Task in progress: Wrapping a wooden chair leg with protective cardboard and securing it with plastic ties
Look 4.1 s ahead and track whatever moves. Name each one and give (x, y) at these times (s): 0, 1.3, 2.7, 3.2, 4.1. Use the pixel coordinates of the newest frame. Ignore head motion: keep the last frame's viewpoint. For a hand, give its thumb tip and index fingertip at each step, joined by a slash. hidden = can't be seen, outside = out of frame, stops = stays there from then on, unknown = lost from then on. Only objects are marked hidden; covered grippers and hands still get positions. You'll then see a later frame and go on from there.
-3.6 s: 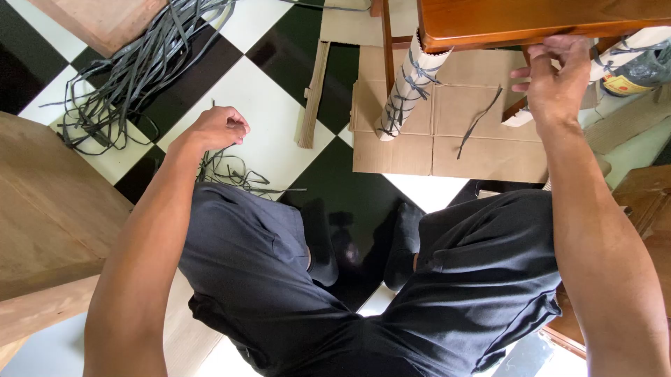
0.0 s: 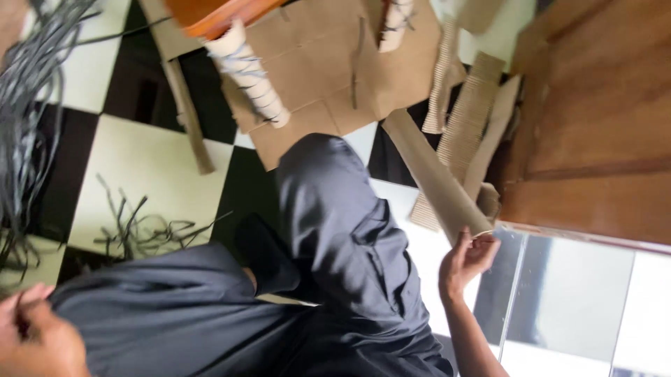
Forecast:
brown cardboard wrapping sheet: (435, 176) (271, 109) (205, 157) (156, 156) outside
left hand: (28, 303)/(43, 295) (228, 299)/(205, 305) (267, 284)/(238, 293) (205, 257)/(213, 255) outside
right hand: (462, 229)/(474, 230) (296, 75)/(303, 62) (236, 131)/(241, 112) (198, 163)/(201, 148) outside

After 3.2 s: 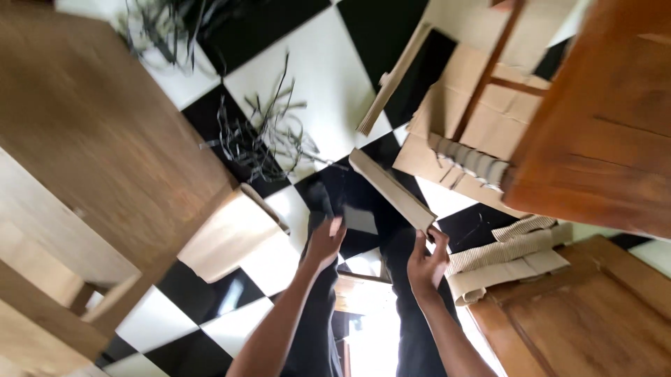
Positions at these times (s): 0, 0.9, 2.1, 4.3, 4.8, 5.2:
brown cardboard wrapping sheet: (392, 190) (479, 89) hidden hidden hidden hidden
left hand: (343, 229)/(340, 221) (294, 212)/(294, 202) unknown
right hand: (418, 235)/(427, 231) (497, 142)/(506, 143) unknown

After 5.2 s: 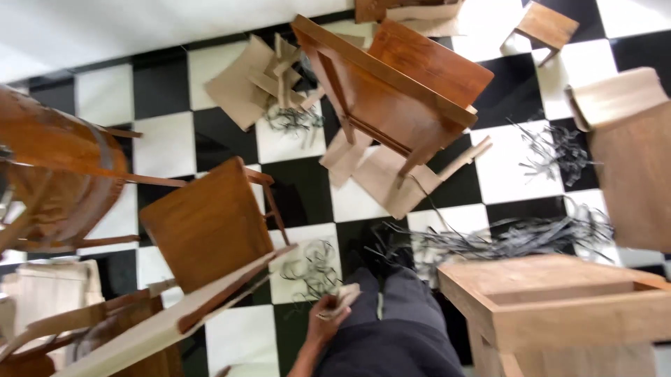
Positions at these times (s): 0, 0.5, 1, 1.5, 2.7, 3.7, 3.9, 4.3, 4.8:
brown cardboard wrapping sheet: (342, 301) (347, 266) (345, 233) (370, 185) (370, 191) (374, 188) (382, 183) (394, 180) (397, 186)
long dark plastic strap: hidden (423, 198) (423, 198) (423, 198) (423, 198) (423, 198) (423, 198) (423, 198) (400, 197)
left hand: (347, 311)/(339, 303) (356, 267)/(348, 263) (353, 240)/(346, 235) (372, 177)/(369, 174) (374, 185)/(360, 179) (366, 191)/(364, 178) (379, 191)/(378, 183) (389, 193)/(391, 187) (390, 188)/(394, 183)
right hand: (557, 252)/(570, 234) (479, 192)/(489, 181) (385, 248)/(386, 245) (367, 209)/(379, 195) (379, 199)/(379, 201) (385, 202)/(382, 199) (390, 195)/(389, 195) (405, 191)/(404, 186) (402, 197)/(406, 188)

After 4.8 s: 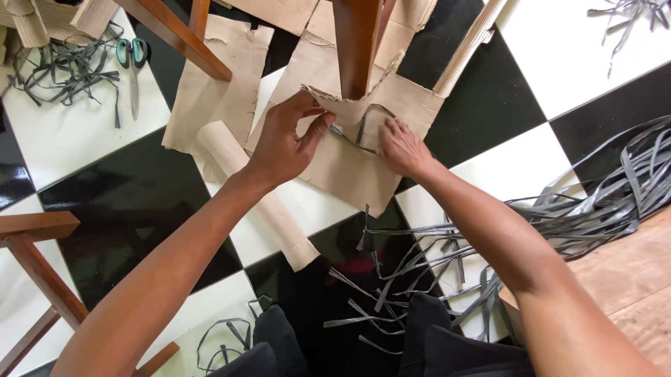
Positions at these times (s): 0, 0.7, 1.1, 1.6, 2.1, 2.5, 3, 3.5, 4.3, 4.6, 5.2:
brown cardboard wrapping sheet: (351, 103) (351, 93) (353, 86) (352, 56) (361, 39) (367, 47) (372, 52) (368, 99) stops
long dark plastic strap: (375, 150) (386, 188) (380, 191) (372, 197) stops
left hand: (329, 115)/(338, 95) (343, 99)/(351, 83) (348, 93)/(355, 81) (343, 86)/(340, 73) (343, 72)/(334, 54) (348, 76)/(336, 52) (341, 84)/(332, 54) (272, 102)/(286, 81) (285, 308)/(293, 298) (286, 376)/outside outside
right hand: (380, 150)/(382, 130) (379, 134)/(378, 99) (378, 157)/(388, 160) (348, 126)/(374, 81) (335, 68)/(371, 35) (338, 78)/(372, 40) (337, 84)/(390, 35) (355, 92)/(400, 44) (350, 276)/(332, 271) outside/(261, 346) unknown

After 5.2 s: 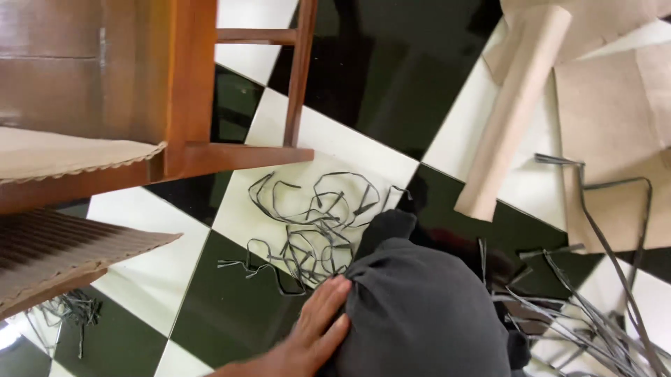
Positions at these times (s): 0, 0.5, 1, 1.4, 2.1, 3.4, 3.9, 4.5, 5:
short grey plastic tie: hidden hidden (489, 104) (583, 140) (610, 144) outside outside outside outside
crinkled grey plastic tie: hidden hidden (431, 179) (524, 199) (525, 194) (584, 207) stops
left hand: (344, 359)/(356, 320) (369, 197)/(362, 167) (457, 127)/(454, 126) (577, 151)/(571, 147) (614, 113)/(610, 112) outside outside outside outside

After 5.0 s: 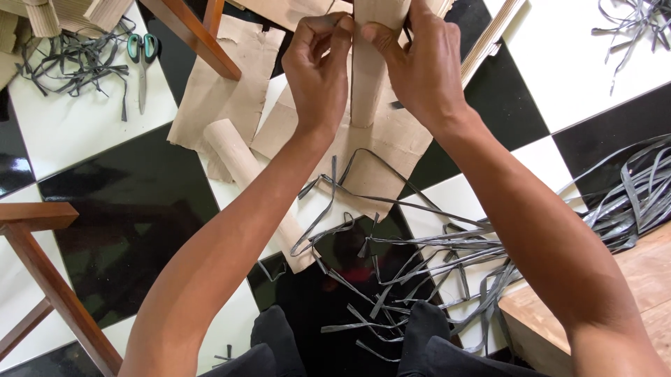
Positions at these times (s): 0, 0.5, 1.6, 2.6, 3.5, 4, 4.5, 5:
short grey plastic tie: (396, 103) (333, 40) (354, 57) (365, 60) (362, 37) (364, 39) (379, 33) (374, 27)
left hand: (351, 28)/(349, 30) (353, 40)/(347, 35) (346, 67)/(348, 60) (358, 83)/(357, 75) (346, 40)/(362, 21) (356, 35)/(356, 43) (379, 35)/(379, 58) (338, 34)/(338, 58)
right hand: (364, 28)/outside (369, 34)/(405, 30) (373, 30)/(384, 32) (371, 39)/(370, 27) (368, 41)/(366, 45) (375, 50)/(369, 42) (383, 49)/(381, 46) (408, 33)/(411, 27)

